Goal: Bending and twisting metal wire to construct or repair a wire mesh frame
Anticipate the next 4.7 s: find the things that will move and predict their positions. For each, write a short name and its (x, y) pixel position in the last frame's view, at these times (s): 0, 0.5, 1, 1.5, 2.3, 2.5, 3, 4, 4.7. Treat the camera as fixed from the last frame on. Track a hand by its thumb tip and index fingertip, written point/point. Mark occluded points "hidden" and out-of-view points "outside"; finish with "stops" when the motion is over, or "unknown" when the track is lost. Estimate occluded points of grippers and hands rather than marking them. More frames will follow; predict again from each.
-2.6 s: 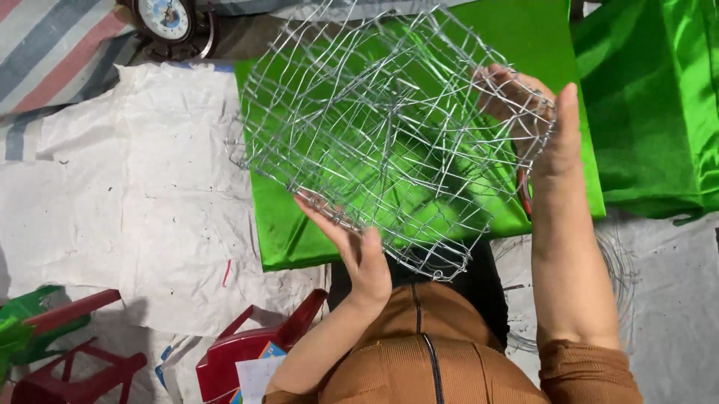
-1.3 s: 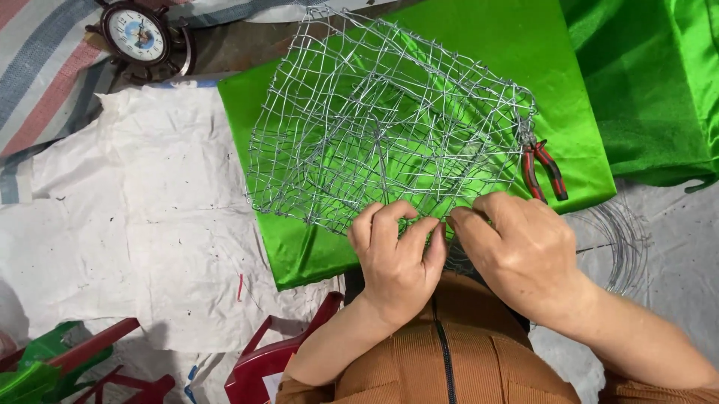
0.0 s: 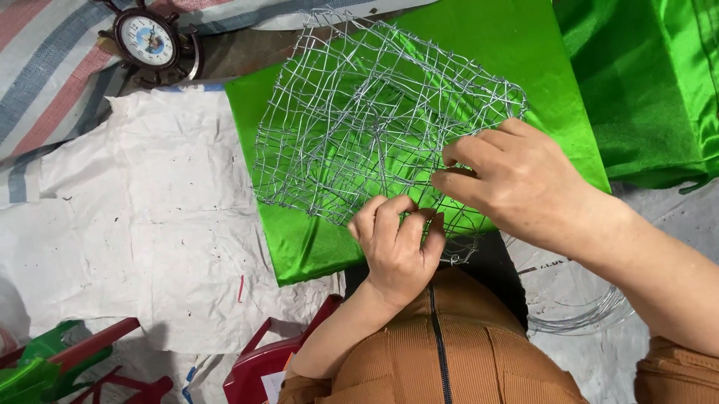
left hand: (433, 211)/(423, 220) (435, 211)/(427, 219) (443, 216)/(431, 217) (440, 213)/(431, 213) (434, 151)/(440, 138) (434, 150)/(439, 137) (432, 154)/(435, 139) (427, 151)/(441, 135) (425, 241)/(416, 221)
right hand: (456, 168)/(440, 178) (444, 168)/(437, 182) (441, 176)/(445, 186) (510, 106)/(478, 126) (491, 97)/(452, 109) (487, 96)/(456, 111) (490, 89)/(463, 109) (468, 119)/(472, 108) (508, 234)/(513, 199)

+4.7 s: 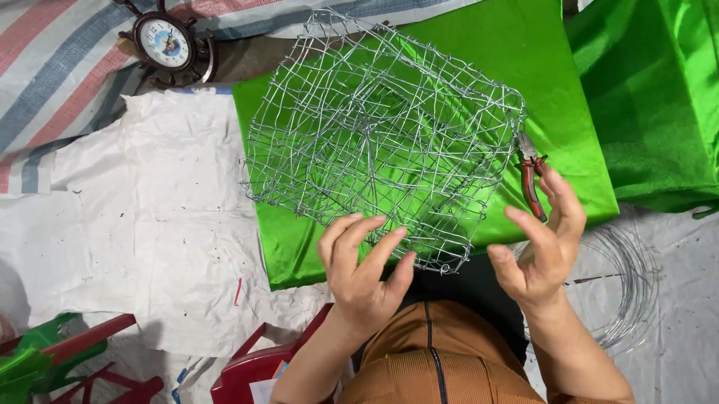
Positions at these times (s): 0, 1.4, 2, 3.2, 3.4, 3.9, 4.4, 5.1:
left hand: (412, 250)/(404, 229) (418, 216)/(420, 213) (421, 214)/(421, 213) (421, 223)/(418, 218) (420, 223)/(417, 219) (418, 220)/(418, 217) stops
right hand: (500, 248)/(507, 212) (478, 225)/(486, 214) (484, 232)/(487, 220) (468, 233)/(474, 229) (468, 228)/(476, 229) (467, 222)/(469, 230) (484, 223)/(493, 212) (460, 219)/(475, 231)

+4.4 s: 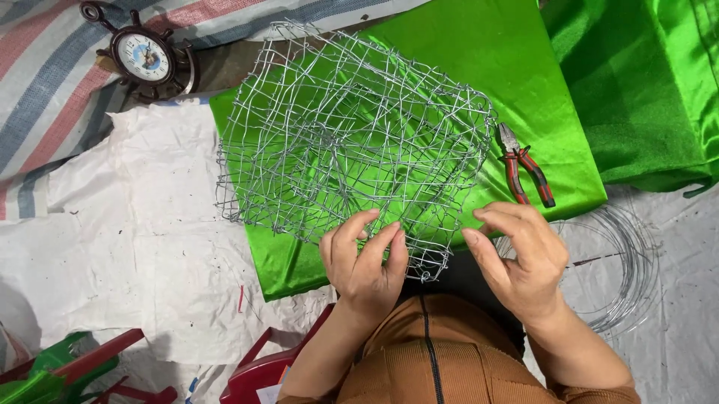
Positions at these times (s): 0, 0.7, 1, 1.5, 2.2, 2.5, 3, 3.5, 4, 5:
silver wire mesh cage: (354, 148) (352, 147) (352, 146) (351, 146) (355, 147) (353, 146) (353, 145) (354, 149) (353, 145) (386, 123)
left hand: (399, 229)/(398, 224) (399, 226)/(395, 226) (393, 226)/(391, 220) (394, 222)/(395, 224) (394, 221)/(391, 226) (393, 223)/(390, 222) (389, 225)/(391, 228) (396, 227)/(398, 231) (340, 286)/(303, 266) (289, 162)/(273, 122)
right hand: (465, 227)/(473, 215) (440, 224)/(456, 235) (444, 227)/(455, 240) (444, 229)/(454, 236) (424, 216)/(432, 231) (422, 222)/(433, 229) (420, 220)/(432, 230) (420, 214)/(430, 220) (538, 99)/(529, 64) (523, 195)/(510, 153)

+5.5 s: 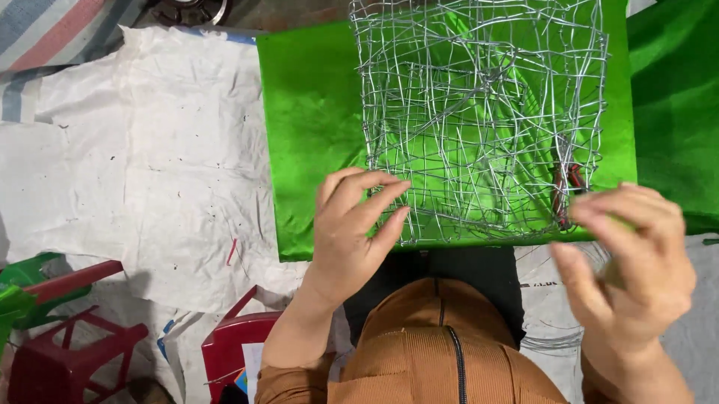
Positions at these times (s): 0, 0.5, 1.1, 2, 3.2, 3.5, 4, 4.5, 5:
silver wire mesh cage: (481, 112) (471, 118) (473, 112) (470, 114) (467, 113) (465, 118) stops
left hand: (406, 203)/(407, 184) (411, 191)/(413, 182) (417, 195)/(415, 188) (405, 194)/(412, 183) (406, 199)/(413, 192) (419, 220)/(416, 198) (421, 232)/(415, 195) (419, 252)/(415, 220) (418, 256)/(400, 225)
right hand: (549, 242)/(576, 211) (431, 218)/(430, 216) (442, 236)/(430, 226) (450, 206)/(437, 221) (437, 211)/(435, 206) (439, 209)/(436, 207) (417, 261)/(436, 252) (422, 248)/(424, 238) (436, 264)/(403, 234)

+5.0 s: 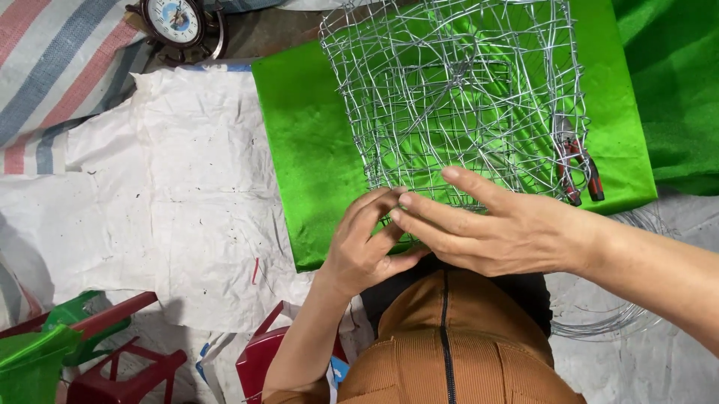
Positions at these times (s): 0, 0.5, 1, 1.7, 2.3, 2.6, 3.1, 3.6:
left hand: (429, 243)/(408, 216) (428, 239)/(413, 211) (428, 231)/(415, 206) (437, 241)/(423, 214) (441, 230)/(425, 192) (443, 230)/(431, 192) (456, 245)/(446, 195) (449, 217)/(443, 190)
right hand: (446, 247)/(411, 222) (444, 253)/(400, 227) (446, 234)/(437, 216) (444, 235)/(461, 223) (451, 222)/(452, 226) (454, 226)/(445, 221) (448, 225)/(441, 222) (445, 215)/(443, 227)

